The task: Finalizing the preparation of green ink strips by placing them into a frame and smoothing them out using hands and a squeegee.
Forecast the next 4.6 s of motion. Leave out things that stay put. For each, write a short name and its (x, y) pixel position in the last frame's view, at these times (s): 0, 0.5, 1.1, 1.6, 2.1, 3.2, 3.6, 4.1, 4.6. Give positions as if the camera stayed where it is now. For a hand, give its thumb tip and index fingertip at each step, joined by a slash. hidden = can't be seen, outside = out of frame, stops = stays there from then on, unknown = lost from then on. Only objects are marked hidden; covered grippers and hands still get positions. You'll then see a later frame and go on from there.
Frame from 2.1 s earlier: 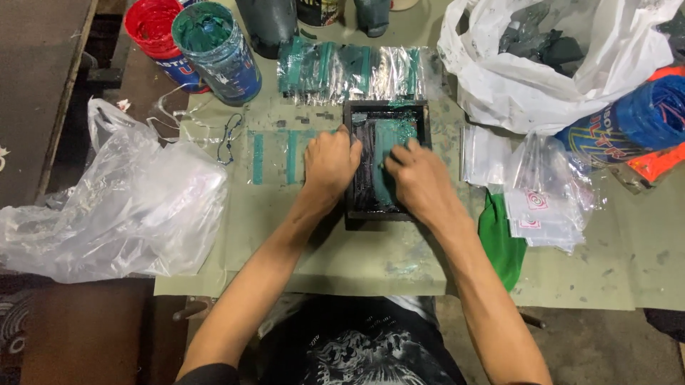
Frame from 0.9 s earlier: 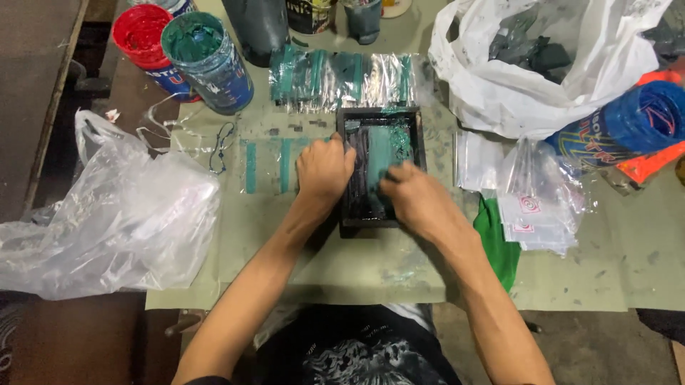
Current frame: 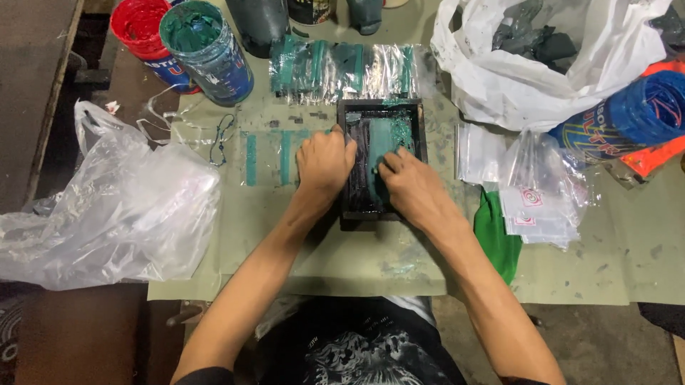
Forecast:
left hand: (352, 144)/(334, 132) (351, 145)/(336, 141) (354, 146)/(338, 140) (352, 144)/(337, 141) (351, 143)/(336, 139) (356, 135)/(331, 140) (351, 130)/(332, 123) (350, 124)/(326, 107) (338, 118)/(330, 81)
right hand: (395, 175)/(383, 173) (392, 157)/(388, 162) (388, 166)/(387, 173) (389, 164)/(389, 170) (385, 118)/(382, 127) (411, 171)/(416, 171) (428, 158)/(431, 144) (545, 119)/(496, 67) (430, 113)/(434, 98)

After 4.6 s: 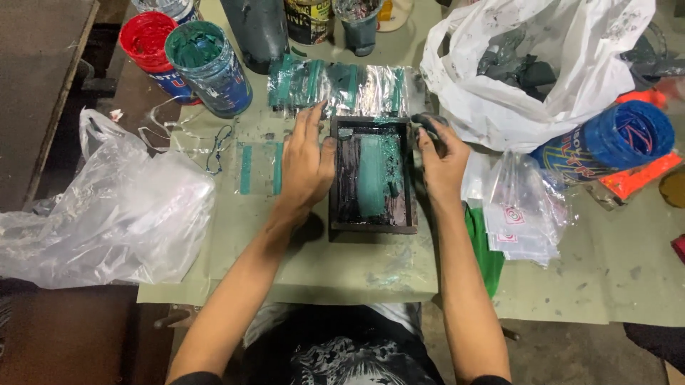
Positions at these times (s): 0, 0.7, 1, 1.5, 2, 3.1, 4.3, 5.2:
black wooden screen-printing frame: (372, 175) (372, 175) (372, 176) (376, 169) (434, 156) (355, 255) stops
clear plastic strip with green stripes: (276, 169) (276, 169) (276, 169) (276, 169) (276, 169) (276, 169) (317, 159) (340, 86)
left hand: (327, 133)/(322, 99) (303, 127)/(310, 125) (308, 129)/(308, 137) (309, 135)/(300, 142) (304, 130)/(301, 135) (290, 147)/(293, 103) (295, 150)/(297, 109) (301, 70)/(318, 26)
right hand: (418, 131)/(421, 118) (412, 147)/(414, 150) (405, 157)/(413, 158) (408, 152)/(417, 161) (473, 142)/(485, 154) (366, 175)/(355, 160) (391, 145)/(386, 119) (422, 75)/(417, 52)

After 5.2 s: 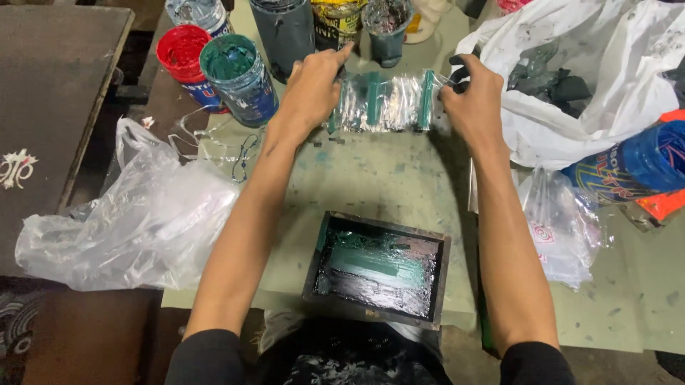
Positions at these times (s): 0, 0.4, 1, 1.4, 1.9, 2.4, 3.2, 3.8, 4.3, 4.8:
blank clear plastic strip: hidden hidden hidden hidden hidden (501, 184) (558, 201) (546, 196) (538, 183) (529, 172)
left hand: (329, 82)/(349, 40) (332, 72)/(357, 50) (334, 72)/(357, 53) (322, 77)/(357, 56) (389, 56)/(379, 46) (507, 136)/(497, 131) (545, 206)/(541, 174) (540, 180)/(537, 137) (542, 135)/(544, 114) (530, 126)/(522, 104)
right hand: (452, 89)/(447, 66) (453, 91)/(447, 72) (450, 94)/(454, 76) (450, 90)/(452, 69) (474, 48)/(471, 39) (577, 155)/(574, 143) (612, 244)/(622, 246) (624, 233)/(616, 222) (606, 223)/(625, 196) (588, 164)/(605, 146)

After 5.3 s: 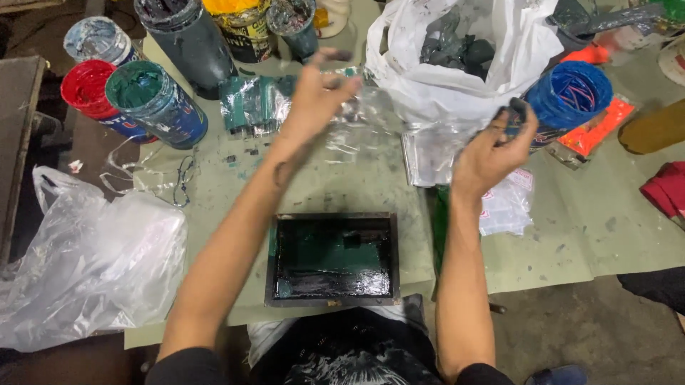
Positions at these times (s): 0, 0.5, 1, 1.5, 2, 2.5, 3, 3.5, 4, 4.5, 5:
blank clear plastic strip: (361, 124) (268, 111) (280, 133) (263, 135) (260, 142) (274, 150) (262, 149) (238, 86) (232, 132) (269, 173) (257, 180)
left hand: (362, 80)/(351, 56) (267, 84)/(257, 55) (281, 99)/(281, 71) (247, 112)/(246, 93) (208, 110)/(250, 116) (242, 152)/(228, 120) (264, 173)/(258, 125) (291, 97)/(250, 24) (230, 117)/(188, 93) (246, 179)/(209, 142) (219, 170)/(215, 141)
right hand: (508, 113)/(519, 99) (486, 123)/(509, 121) (448, 81)/(444, 72) (310, 158)/(294, 96) (334, 129)/(327, 87) (358, 116)/(353, 70) (344, 101)/(330, 35) (341, 60)/outside (342, 151)/(323, 94) (365, 156)/(350, 126) (356, 146)/(343, 114)

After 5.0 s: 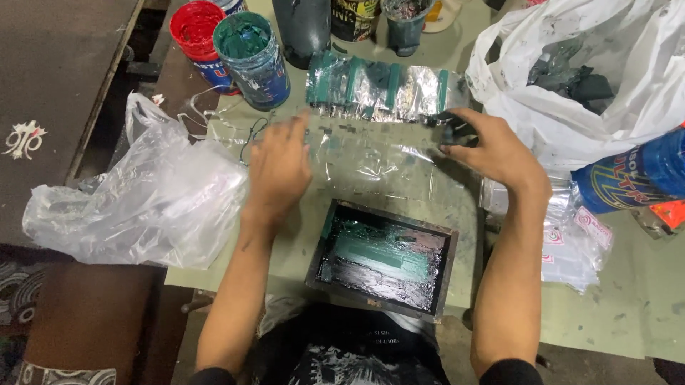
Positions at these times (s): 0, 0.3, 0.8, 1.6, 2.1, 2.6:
black wooden screen-printing frame: (382, 259) (382, 259) (382, 259) (380, 259) (453, 206) (421, 136)
left hand: (304, 142)/(306, 112) (342, 175)/(336, 137) (342, 179)/(340, 146) (381, 168)/(387, 142) (394, 180)/(396, 168) (330, 99)/(340, 86)
right hand: (444, 154)/(439, 118) (427, 189)/(413, 157) (431, 182)/(422, 157) (390, 233)/(388, 218) (490, 175)/(484, 156) (467, 125)/(471, 113)

